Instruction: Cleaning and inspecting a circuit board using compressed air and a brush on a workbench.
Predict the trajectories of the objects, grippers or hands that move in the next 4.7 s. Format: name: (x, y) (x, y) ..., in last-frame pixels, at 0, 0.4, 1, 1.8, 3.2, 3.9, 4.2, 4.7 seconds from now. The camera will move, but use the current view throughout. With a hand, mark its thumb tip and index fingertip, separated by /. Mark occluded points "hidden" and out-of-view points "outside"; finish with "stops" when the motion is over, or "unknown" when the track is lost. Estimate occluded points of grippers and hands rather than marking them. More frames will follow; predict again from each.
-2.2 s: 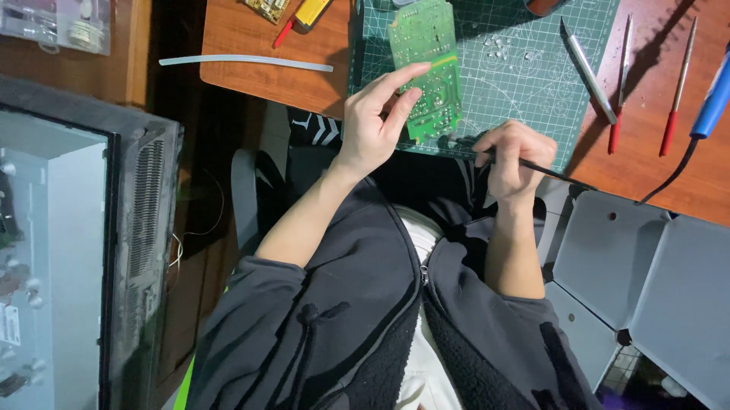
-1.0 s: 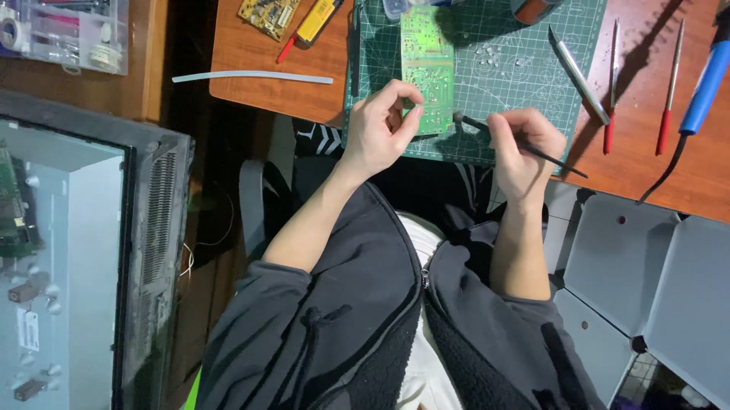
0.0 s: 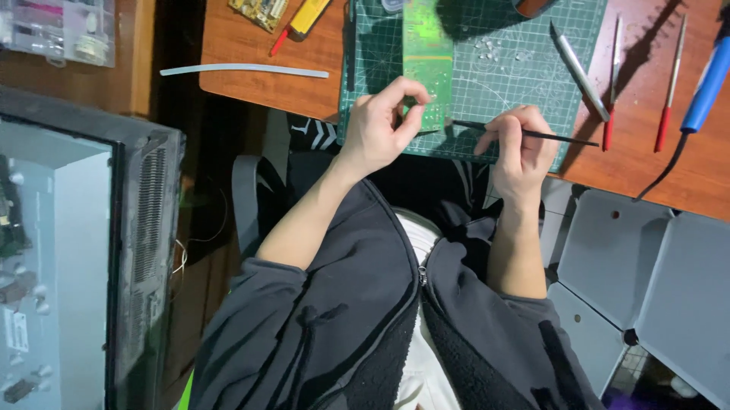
thin black-handled brush: (522, 132) (522, 131) (504, 140) (514, 133) (503, 138) (514, 143) (508, 141) (504, 139)
left hand: (420, 105)/(425, 104) (419, 104)/(428, 77) (418, 104)/(427, 75) (415, 100)/(412, 55) (417, 100)/(431, 77) (420, 104)/(434, 80) stops
right hand: (512, 113)/(491, 130) (512, 114)/(490, 132) (500, 121)/(478, 141) (509, 113)/(478, 138) (488, 113)/(470, 133) (504, 127)/(479, 137) (492, 127)/(476, 139) (486, 122)/(477, 134)

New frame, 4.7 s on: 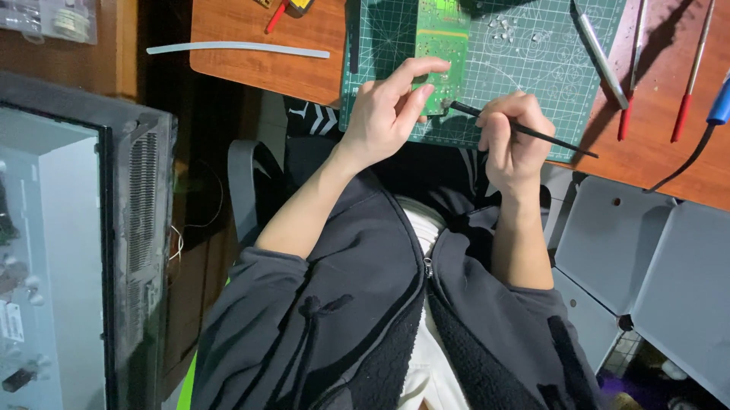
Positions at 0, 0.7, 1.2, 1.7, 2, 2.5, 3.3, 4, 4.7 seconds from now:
thin black-handled brush: (519, 129) (526, 127) (531, 128) (526, 129) (513, 118) (516, 114) (510, 120) (515, 129) (501, 132)
left hand: (431, 89)/(447, 67) (431, 90)/(448, 76) (431, 91)/(447, 76) (427, 90)/(438, 50) (428, 89)/(430, 31) stops
right hand: (500, 110)/(490, 122) (506, 110)/(494, 124) (512, 111)/(498, 124) (510, 113)/(489, 117) (479, 102)/(476, 116) (492, 96)/(480, 111) (492, 100)/(476, 115) (490, 116)/(466, 121) (473, 120)/(465, 126)

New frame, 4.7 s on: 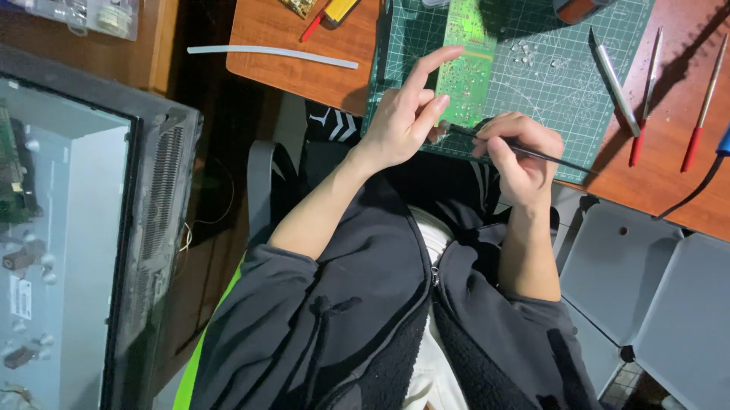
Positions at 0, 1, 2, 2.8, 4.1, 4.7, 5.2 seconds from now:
green circuit board: (468, 59) (469, 61) (473, 66) (473, 69) stops
thin black-handled brush: (518, 149) (520, 164) (517, 157) (526, 166) (516, 160) (514, 166) (515, 167)
right hand: (492, 137)/(483, 141) (497, 142)/(475, 154) (507, 139)/(474, 147) (513, 143)/(484, 161) (504, 130)/(484, 157) (503, 137)/(479, 165) (502, 140)/(480, 171)

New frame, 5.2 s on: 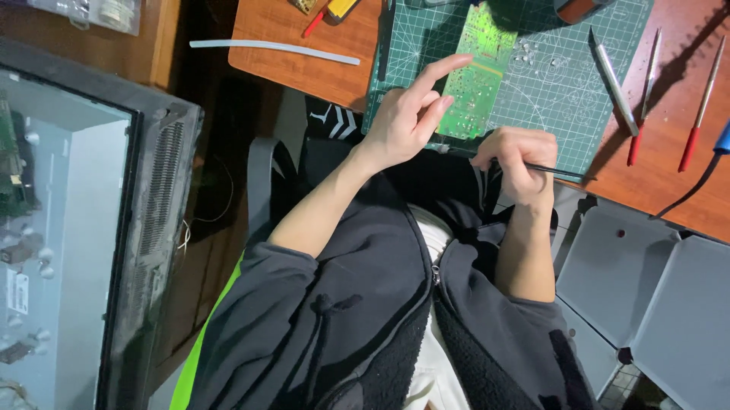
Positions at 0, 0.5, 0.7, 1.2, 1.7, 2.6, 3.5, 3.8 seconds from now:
thin black-handled brush: (514, 163) (539, 147) (520, 147) (553, 156) (515, 147) stops
left hand: (447, 97)/(463, 57) (450, 100)/(459, 51) (452, 101)/(460, 50) (442, 93)/(455, 49) (444, 94)/(455, 49) (451, 100)/(451, 50) (448, 98)/(442, 45) (448, 99)/(434, 40)
right hand: (502, 135)/(480, 167) (541, 117)/(524, 134) (508, 124)/(497, 139) (546, 119)/(518, 149) (515, 135)/(493, 135) (544, 127)/(506, 141) (544, 131)/(502, 144) (543, 136)/(508, 148)

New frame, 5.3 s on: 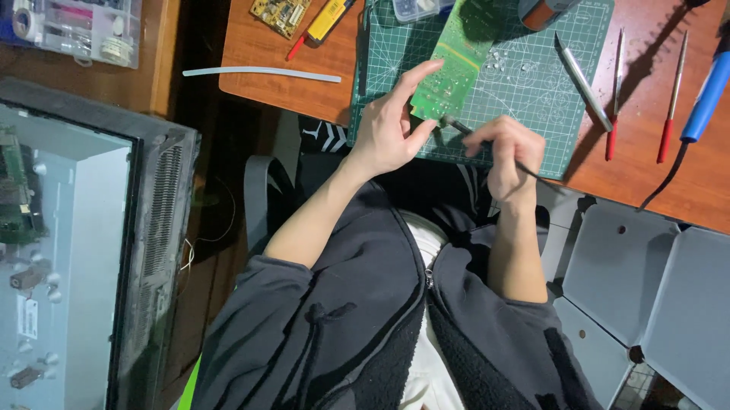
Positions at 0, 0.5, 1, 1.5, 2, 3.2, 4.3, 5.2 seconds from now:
green circuit board: (455, 60) (468, 99) (466, 92) (461, 92) (459, 87) (442, 84) (444, 92) (447, 99)
thin black-handled brush: (504, 157) (490, 148) (484, 151) (469, 140) (511, 154) (504, 159) (490, 145) (507, 160)
left hand: (433, 123)/(436, 67) (415, 121)/(426, 72) (418, 108)/(415, 58) (424, 118)/(432, 77) (423, 113)/(425, 79) (407, 95)/(402, 81) (413, 101)/(409, 86) (419, 110)/(426, 89)
right hand: (499, 130)/(464, 141) (498, 143)/(471, 129) (486, 133)/(470, 156) (470, 139)/(451, 135) (534, 135)/(497, 148) (519, 132)/(486, 147) (487, 124)/(469, 139) (539, 142)/(480, 156)

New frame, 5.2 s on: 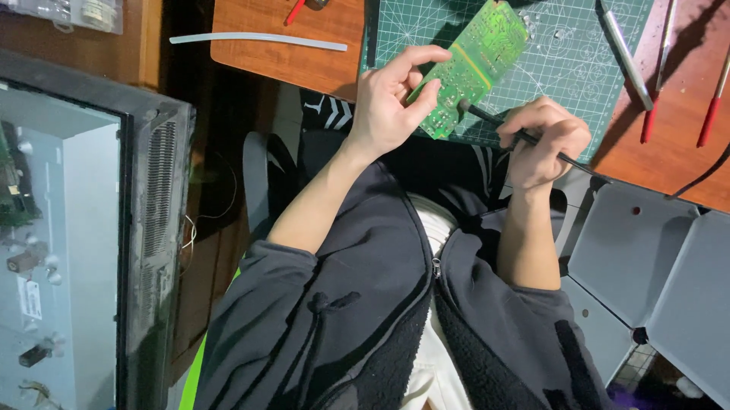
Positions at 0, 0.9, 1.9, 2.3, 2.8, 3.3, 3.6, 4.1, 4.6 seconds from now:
green circuit board: (469, 69) (465, 71) (465, 72) (466, 72) (463, 68) (455, 63) (453, 61) (452, 61) (459, 49)
thin black-handled brush: (534, 141) (536, 149) (545, 140) (542, 140) (545, 130) (533, 136) (527, 143) (516, 143) (532, 102)
left hand: (436, 83)/(446, 58) (436, 85)/(443, 73) (435, 84)/(441, 77) (435, 85)/(442, 72) (431, 83)/(435, 63) (425, 79)/(425, 47) (422, 76)/(413, 34) (422, 76)/(412, 26) (438, 71)/(435, 25)
right hand: (574, 122)/(502, 135) (573, 128)/(502, 147) (584, 120)/(518, 124) (570, 109)/(504, 127) (579, 100)/(513, 113) (543, 101)/(496, 119) (517, 107)/(484, 134) (494, 116)/(481, 137) (525, 83)/(510, 102)

